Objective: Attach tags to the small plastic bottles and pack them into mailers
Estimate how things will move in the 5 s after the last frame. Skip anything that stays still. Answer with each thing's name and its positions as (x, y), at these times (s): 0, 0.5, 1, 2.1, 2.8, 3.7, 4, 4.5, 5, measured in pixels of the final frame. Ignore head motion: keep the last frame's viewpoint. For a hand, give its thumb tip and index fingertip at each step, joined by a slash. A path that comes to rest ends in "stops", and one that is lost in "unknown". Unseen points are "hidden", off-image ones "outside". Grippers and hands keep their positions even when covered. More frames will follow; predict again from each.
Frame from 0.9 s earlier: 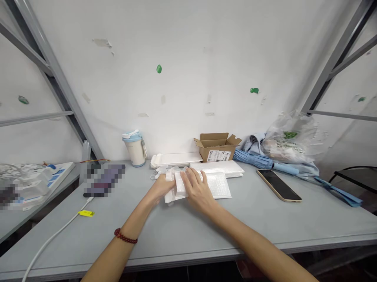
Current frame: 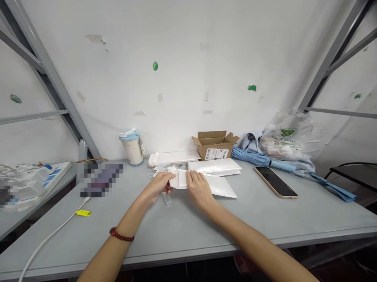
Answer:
white bubble mailer: (205, 184) (208, 185) (212, 187) (218, 164) (217, 160) stops
white bubble mailer: (174, 157) (174, 157) (174, 157) (174, 157) (177, 156) (166, 154) (171, 152) (187, 156) (189, 169)
left hand: (177, 175)/(172, 183) (176, 166)/(175, 177) (178, 180)/(186, 176) (195, 167)/(194, 166) (173, 161)/(175, 161) (162, 161)/(165, 156) (166, 164)/(169, 159) (164, 161)/(165, 157) (165, 169)/(166, 167)
right hand: (191, 180)/(187, 172) (191, 179)/(187, 175) (192, 182)/(188, 178) (198, 172)/(203, 162) (207, 168)/(205, 163) (199, 166)/(203, 155) (192, 170)/(187, 159) (200, 169)/(192, 161) (187, 178)/(184, 168)

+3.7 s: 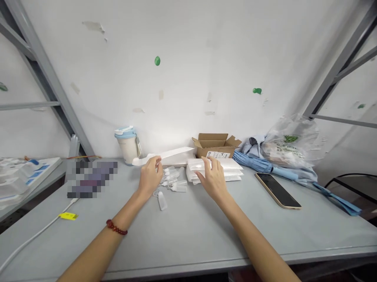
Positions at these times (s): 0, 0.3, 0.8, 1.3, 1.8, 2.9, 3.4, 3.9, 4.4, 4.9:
white bubble mailer: (165, 155) (170, 154) (187, 160) (189, 173) (207, 191) (206, 181) (211, 179) (208, 185) (209, 183) (213, 180)
small translucent plastic bottle with tag: (162, 201) (162, 201) (162, 201) (162, 201) (162, 201) (162, 201) (164, 205) (166, 175) hidden hidden
small translucent plastic bottle with tag: hidden hidden hidden hidden hidden hidden hidden hidden (169, 182) (167, 172)
left hand: (160, 162)/(163, 157) (164, 166)/(167, 160) (161, 162)/(164, 158) (162, 171)/(163, 169) (179, 179)/(174, 183) (170, 177)/(165, 183) (160, 206)/(164, 202) (164, 177)/(164, 174) (170, 175)/(169, 173) (165, 170)/(163, 175)
right hand: (199, 170)/(203, 158) (191, 174)/(187, 161) (199, 173)/(192, 164) (185, 182)/(183, 171) (177, 197)/(179, 167) (191, 186)/(188, 173) (198, 183)/(195, 172) (193, 187)/(189, 175) (194, 183)/(191, 173) (198, 181)/(194, 171)

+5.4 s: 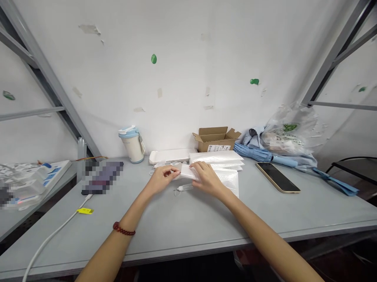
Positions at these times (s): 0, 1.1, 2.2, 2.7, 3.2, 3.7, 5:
white bubble mailer: (211, 177) (216, 173) (205, 178) (206, 180) (211, 178) (222, 186) (227, 183)
left hand: (180, 172)/(180, 176) (169, 164)/(165, 173) (179, 169)/(180, 169) (177, 166)/(173, 165) (184, 176)/(190, 173) (198, 188)/(191, 195) (189, 177)/(188, 179)
right hand: (196, 180)/(189, 169) (199, 174)/(195, 165) (190, 180)/(183, 165) (193, 176)/(186, 168) (195, 173)/(190, 175) (195, 172)/(195, 177) (210, 215)/(194, 213)

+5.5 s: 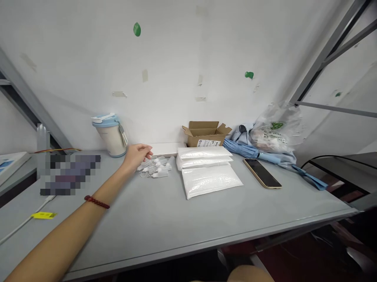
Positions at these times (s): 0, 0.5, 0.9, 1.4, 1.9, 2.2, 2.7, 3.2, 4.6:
white bubble mailer: (161, 149) (161, 149) (159, 145) (137, 138) (166, 148) (185, 153) (188, 166) (204, 167) (203, 178)
left hand: (153, 148)/(153, 150) (162, 155)/(165, 155) (157, 149)/(161, 150) (141, 148)/(144, 147) (169, 164)/(175, 158) (165, 159)/(167, 153) (161, 162)/(162, 158) (155, 158)/(153, 165) (163, 161)/(164, 166)

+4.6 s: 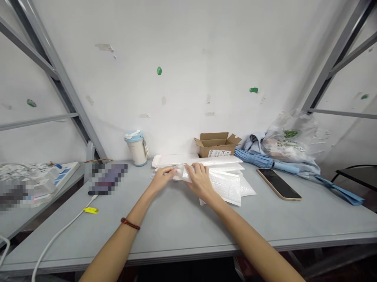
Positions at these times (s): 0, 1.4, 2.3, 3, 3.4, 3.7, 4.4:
white bubble mailer: (212, 183) (219, 183) (220, 183) (215, 182) (198, 176) (198, 176) (211, 177)
left hand: (177, 170)/(178, 174) (173, 167)/(174, 169) (187, 178)/(185, 177) (187, 178)/(185, 179) (178, 172)/(177, 170) (176, 169)/(173, 171) (158, 171)/(161, 168)
right hand: (187, 178)/(186, 167) (193, 175)/(191, 165) (190, 181)/(188, 169) (188, 182)/(185, 166) (190, 186)/(184, 162) (192, 181)/(185, 165) (197, 174)/(196, 159)

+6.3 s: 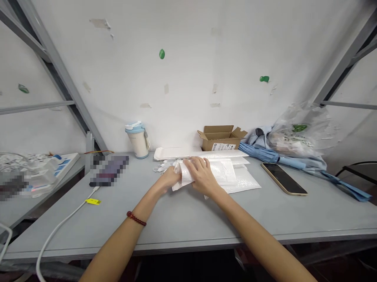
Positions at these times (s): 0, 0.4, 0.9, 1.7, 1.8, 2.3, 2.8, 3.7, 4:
white bubble mailer: (206, 172) (209, 170) (208, 172) (213, 176) (215, 176) (221, 171) (232, 172) stops
right hand: (196, 177)/(185, 161) (199, 171)/(190, 160) (196, 173)/(189, 164) (193, 173)/(189, 170) (193, 173)/(189, 173) (196, 167)/(195, 170) (197, 162)/(199, 168) (197, 167)/(199, 170) (196, 168)/(199, 171)

